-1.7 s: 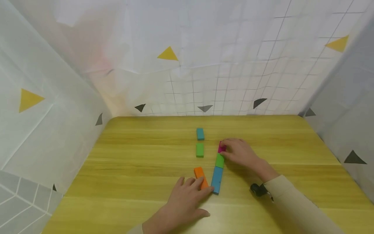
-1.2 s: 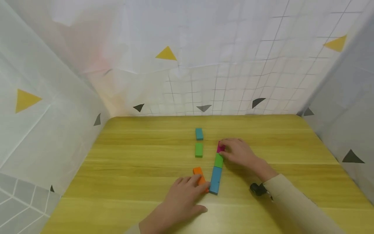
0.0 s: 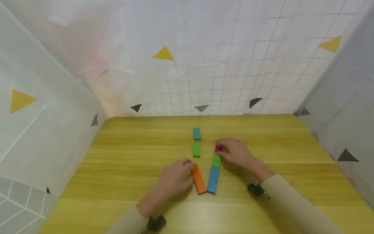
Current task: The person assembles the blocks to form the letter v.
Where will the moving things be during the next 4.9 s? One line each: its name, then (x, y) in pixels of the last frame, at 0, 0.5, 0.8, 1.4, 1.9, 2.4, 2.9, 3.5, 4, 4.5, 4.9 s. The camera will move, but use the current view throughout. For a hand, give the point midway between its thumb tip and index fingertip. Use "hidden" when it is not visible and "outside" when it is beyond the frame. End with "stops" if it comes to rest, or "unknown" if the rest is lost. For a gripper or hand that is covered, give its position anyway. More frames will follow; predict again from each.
short green block: (197, 150) (197, 150) (197, 150) (197, 150) (197, 150) (197, 150) (197, 151) (195, 151) (194, 153) (193, 157) (192, 159)
left hand: (199, 171) (198, 161) (198, 157) (200, 153) (203, 152) (202, 152) (202, 153) (200, 152) (199, 156) (198, 159) (196, 161)

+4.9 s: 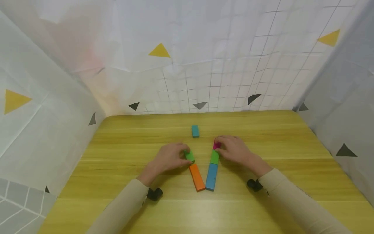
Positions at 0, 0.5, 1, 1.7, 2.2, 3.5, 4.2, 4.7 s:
left hand: (195, 159) (195, 160) (194, 159) (195, 160) (196, 161) (195, 157) (193, 142) (196, 136)

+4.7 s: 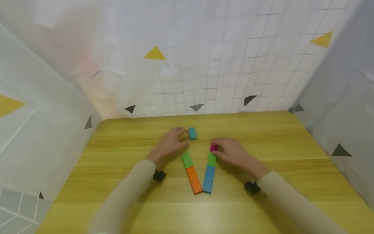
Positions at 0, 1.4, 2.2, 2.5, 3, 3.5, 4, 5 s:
short teal block: (192, 133) (193, 134) (191, 135) (189, 134) (184, 136) (182, 138) (181, 142) (182, 146)
left hand: (193, 138) (196, 136) (194, 136) (193, 137) (188, 139) (186, 141) (185, 145) (186, 149)

